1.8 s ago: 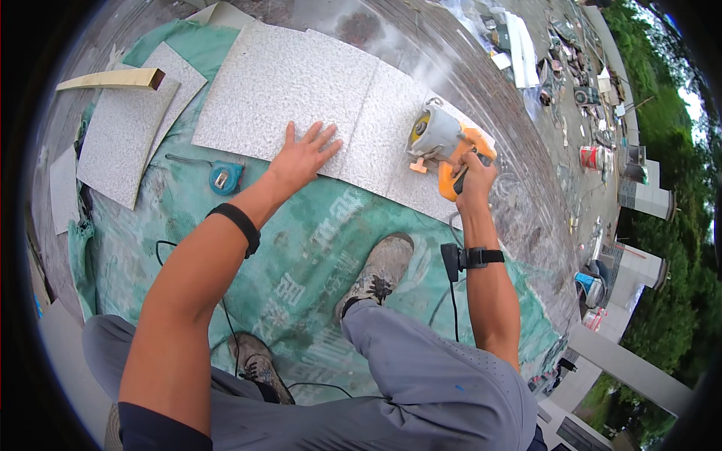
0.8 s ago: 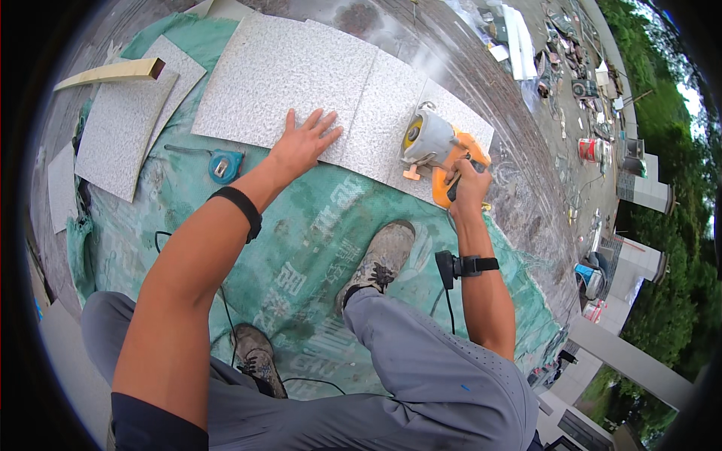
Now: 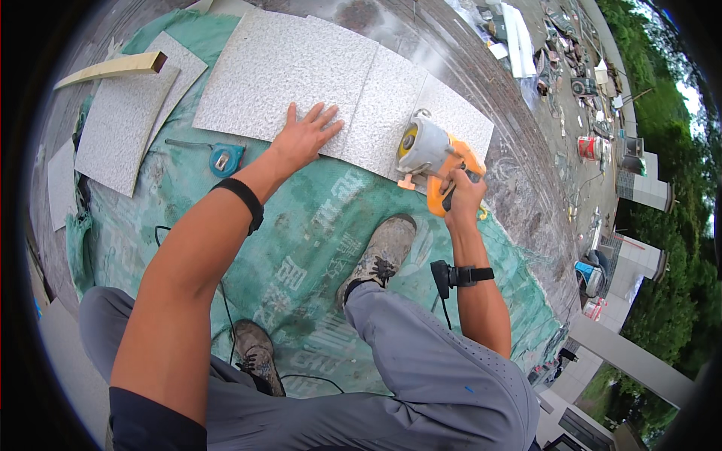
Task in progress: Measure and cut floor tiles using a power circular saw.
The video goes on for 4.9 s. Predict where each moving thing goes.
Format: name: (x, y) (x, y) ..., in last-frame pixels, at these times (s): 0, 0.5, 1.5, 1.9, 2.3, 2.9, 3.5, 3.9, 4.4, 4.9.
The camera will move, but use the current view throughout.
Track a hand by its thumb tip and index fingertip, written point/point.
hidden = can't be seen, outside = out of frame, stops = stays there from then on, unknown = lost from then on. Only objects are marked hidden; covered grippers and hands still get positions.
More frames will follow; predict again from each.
orange and grey circular saw: (438, 159) (435, 171) (430, 189) (439, 197) (504, 234) (503, 257) stops
stack of speckled grey tiles: (289, 82) (289, 82) (289, 82) (289, 82) (289, 82) (292, 82) (318, 89) (327, 91) (325, 94) (339, 82)
left hand: (312, 148)/(339, 123) (310, 153)/(339, 122) (309, 154)/(338, 121) (307, 155)/(337, 121) (262, 82)/(251, 49) (245, 69)/(221, 53) (269, 71)/(250, 57) (250, 115)/(230, 114) (308, 137)/(302, 156) (325, 102)/(324, 114)
right hand: (453, 171)/(454, 169) (449, 183)/(451, 180) (443, 199)/(447, 194) (451, 208)/(455, 201) (506, 245)/(504, 243) (516, 279)/(508, 273) (519, 280)/(509, 277) (519, 280)/(508, 277) (503, 304)/(493, 305) (464, 398)/(456, 402)

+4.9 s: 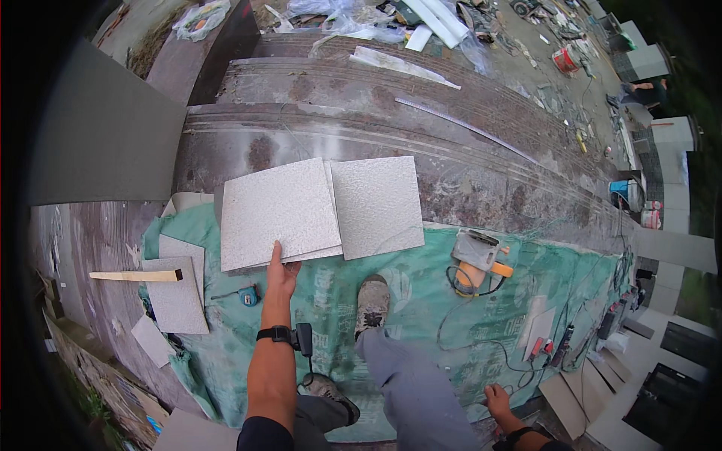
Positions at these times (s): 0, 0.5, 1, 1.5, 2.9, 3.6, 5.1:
stack of speckled grey tiles: (280, 214) (230, 191) (164, 182) hidden outside outside outside
long white trim strip: (472, 129) (472, 129) (472, 129) (472, 129) (512, 156) outside outside
left hand: (276, 242)/(283, 242) (223, 215)/(220, 211) (120, 208)/(121, 206) (212, 6)/(204, 12) outside outside outside
right hand: (487, 387)/(485, 390) (525, 425)/(520, 430) (560, 381)/(547, 396) (568, 296)/(556, 303) (445, 142)/(448, 152) (497, 14)/(503, 19) outside

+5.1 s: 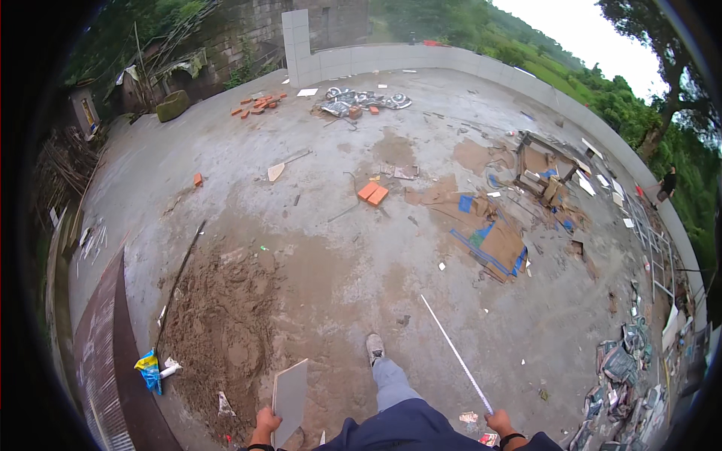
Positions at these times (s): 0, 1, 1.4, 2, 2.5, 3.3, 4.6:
stack of speckled grey tiles: (290, 401) (221, 246) (203, 193) (194, 154) (188, 112) (218, 80) (246, 73)
long white trim strip: (456, 353) (304, 171) (262, 114) (253, 108) (214, 69) (213, 67) hidden
left hand: (282, 419)/(274, 415) (215, 253)/(210, 258) (199, 196)/(197, 199) (189, 154)/(186, 159) (191, 110)/(191, 111) (216, 82)/(216, 84) (230, 70)/(230, 73)
right hand: (485, 417)/(491, 418) (340, 182)/(342, 183) (290, 122)/(292, 123) (263, 112)/(266, 112) (229, 83)/(230, 82) (215, 81)/(219, 79) (241, 73)/(245, 74)

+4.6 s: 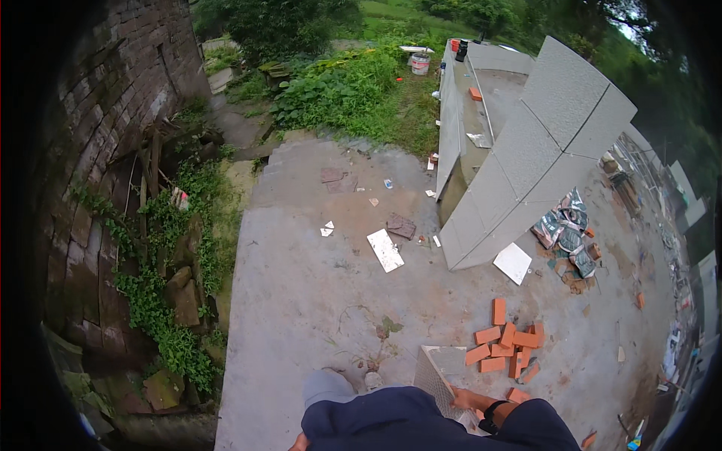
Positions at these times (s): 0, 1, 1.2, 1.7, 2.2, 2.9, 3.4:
stack of speckled grey tiles: (435, 384) (383, 246) (388, 213) (390, 170) (398, 156) (421, 123) (434, 104)
long white trim strip: hidden (423, 274) (383, 190) (384, 153) (401, 132) (418, 113) hidden
left hand: (310, 427)/(318, 429) (277, 218)/(281, 214) (288, 188)/(291, 187) (301, 135)/(305, 139) (327, 122)/(331, 124) (373, 98)/(375, 100) (381, 90)/(380, 93)
right hand: (450, 405)/(446, 387) (380, 272)/(386, 267) (383, 234)/(392, 230) (382, 180)/(389, 179) (387, 162)/(393, 165) (424, 125)/(428, 126) (432, 105)/(435, 107)

